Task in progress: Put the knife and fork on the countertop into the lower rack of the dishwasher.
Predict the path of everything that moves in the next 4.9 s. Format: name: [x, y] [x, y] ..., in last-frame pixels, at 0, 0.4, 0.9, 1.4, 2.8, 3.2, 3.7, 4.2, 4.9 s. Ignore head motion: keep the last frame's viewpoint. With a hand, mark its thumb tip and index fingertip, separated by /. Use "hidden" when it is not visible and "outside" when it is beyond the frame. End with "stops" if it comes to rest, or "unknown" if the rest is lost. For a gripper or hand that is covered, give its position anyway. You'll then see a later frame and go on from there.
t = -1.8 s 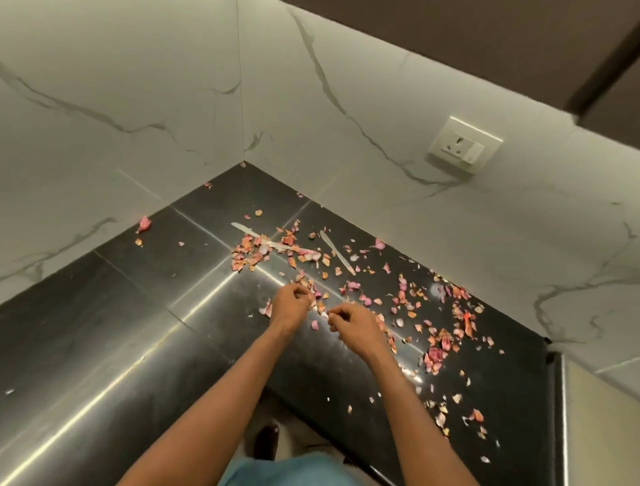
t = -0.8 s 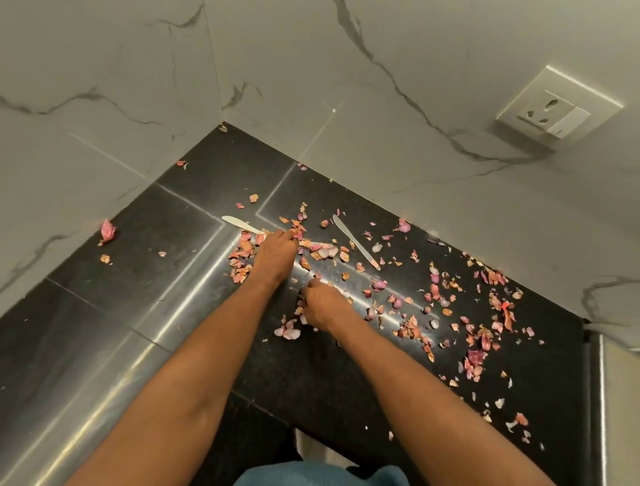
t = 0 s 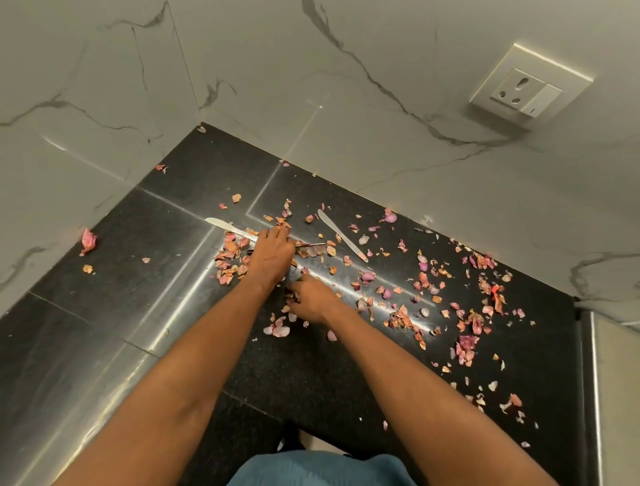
steel table knife: [300, 245] [324, 241] [384, 301] [417, 363] outside outside outside outside outside
left hand: [287, 253]/[285, 244] [320, 258]/[319, 271] [370, 318]/[373, 319] [412, 374]/[419, 359] outside outside outside outside outside
right hand: [290, 302]/[287, 288] [349, 305]/[344, 290] [400, 300]/[398, 298] [432, 385]/[430, 369] outside outside outside outside outside

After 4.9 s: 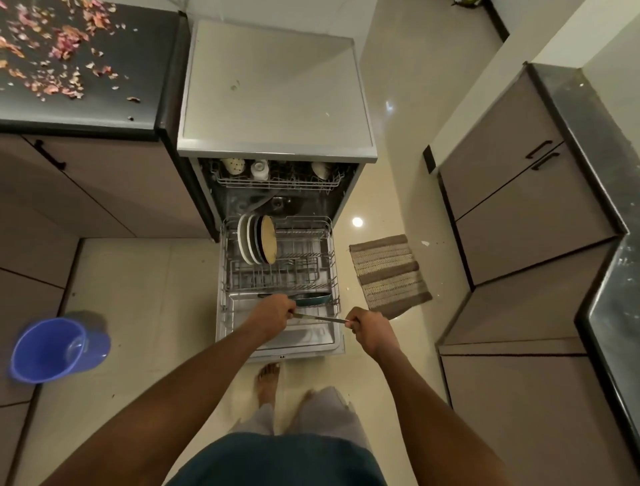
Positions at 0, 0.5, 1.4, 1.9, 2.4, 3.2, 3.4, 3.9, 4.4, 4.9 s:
steel table knife: [320, 318] [318, 275] [303, 273] hidden hidden hidden hidden hidden hidden hidden
left hand: [287, 314]/[291, 316] [292, 278]/[295, 277] [283, 277]/[284, 276] [279, 271]/[282, 270] [279, 271]/[281, 270] [283, 267]/[282, 270] [280, 274]/[283, 273] [291, 276]/[294, 273] [279, 268]/[279, 270] [263, 293]/[264, 297]
right hand: [352, 322]/[349, 324] [346, 273]/[345, 274] [322, 271]/[320, 269] [314, 264]/[314, 265] [315, 267]/[314, 268] [316, 271]/[313, 267] [319, 272]/[318, 271] [318, 268]/[317, 268] [316, 272]/[313, 274] [306, 300]/[306, 306]

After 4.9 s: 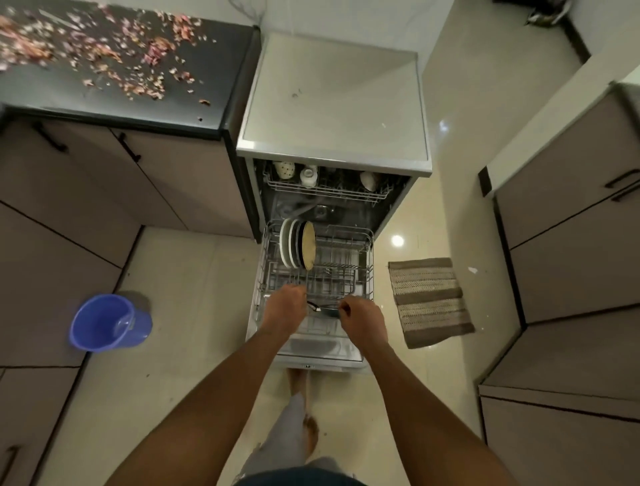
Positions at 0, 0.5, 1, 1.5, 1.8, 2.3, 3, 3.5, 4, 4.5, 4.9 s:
left hand: [300, 296]/[300, 301] [234, 318]/[236, 322] [68, 285]/[74, 289] outside outside outside outside outside/[3, 32] [0, 41]/[5, 45] [14, 47]/[20, 50] [14, 46]/[17, 48]
right hand: [343, 310]/[342, 316] [297, 316]/[297, 319] [121, 286]/[132, 289] [9, 213]/[37, 224] [6, 156]/[33, 167] [14, 78]/[36, 93] [27, 37]/[37, 44] [43, 20]/[55, 19] [67, 26]/[75, 22] [68, 31]/[77, 29] [67, 32]/[77, 31]

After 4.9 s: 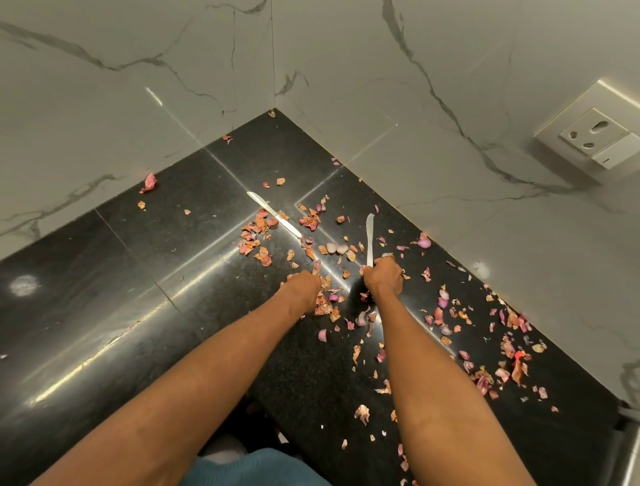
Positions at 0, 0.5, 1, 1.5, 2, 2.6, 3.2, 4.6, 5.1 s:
steel table knife: [370, 243] [359, 242] [359, 243] [362, 250] [360, 256] [356, 302] outside outside outside
left hand: [307, 298]/[306, 285] [308, 298]/[305, 284] [317, 256]/[321, 256] [354, 226]/[365, 218] [342, 237]/[356, 230] [315, 288]/[323, 284] outside outside outside
right hand: [367, 270]/[377, 268] [367, 270]/[382, 262] [365, 271]/[380, 261] [367, 274]/[375, 262] [376, 271]/[368, 272] [379, 323]/[373, 322] outside outside unknown

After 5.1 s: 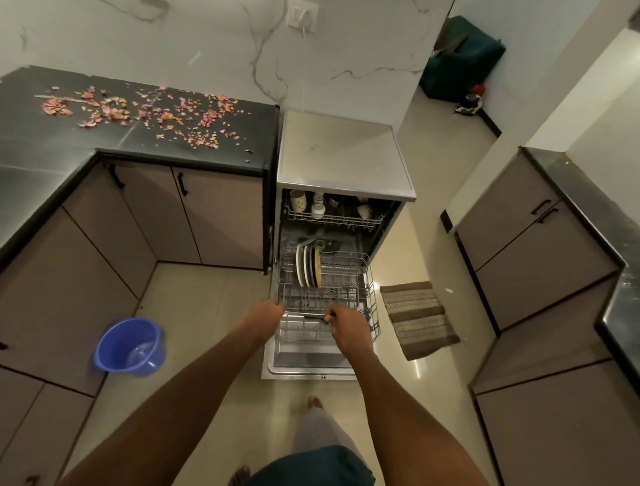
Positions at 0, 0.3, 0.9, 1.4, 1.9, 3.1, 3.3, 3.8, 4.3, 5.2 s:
steel table knife: [304, 315] [348, 304] [381, 272] [364, 274] [347, 295] hidden hidden hidden hidden hidden
left hand: [269, 312]/[279, 304] [319, 303]/[325, 299] [359, 275]/[360, 275] [346, 273]/[347, 275] [331, 296]/[332, 294] [325, 299]/[326, 298] [325, 298]/[327, 297] [324, 302]/[326, 300] [334, 298]/[334, 296] [315, 264]/[313, 264]
right hand: [331, 319]/[329, 320] [373, 312]/[369, 311] [403, 275]/[400, 273] [378, 279]/[378, 274] [361, 297]/[358, 291] [357, 300]/[353, 294] [357, 299]/[353, 294] [359, 299]/[357, 296] [369, 291]/[368, 292] [339, 243]/[342, 250]

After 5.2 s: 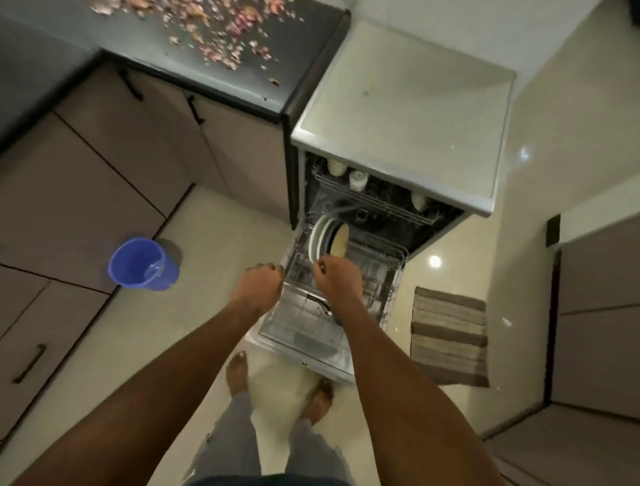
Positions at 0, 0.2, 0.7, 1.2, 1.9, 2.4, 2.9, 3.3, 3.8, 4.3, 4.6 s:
left hand: [273, 280]/[275, 276] [211, 251]/[214, 249] outside/[12, 177] outside [49, 6]/[56, 9] outside outside outside stops
right hand: [315, 262]/[320, 271] [266, 235]/[274, 245] [84, 165]/[112, 180] [27, 91]/[57, 107] outside outside outside outside outside outside outside

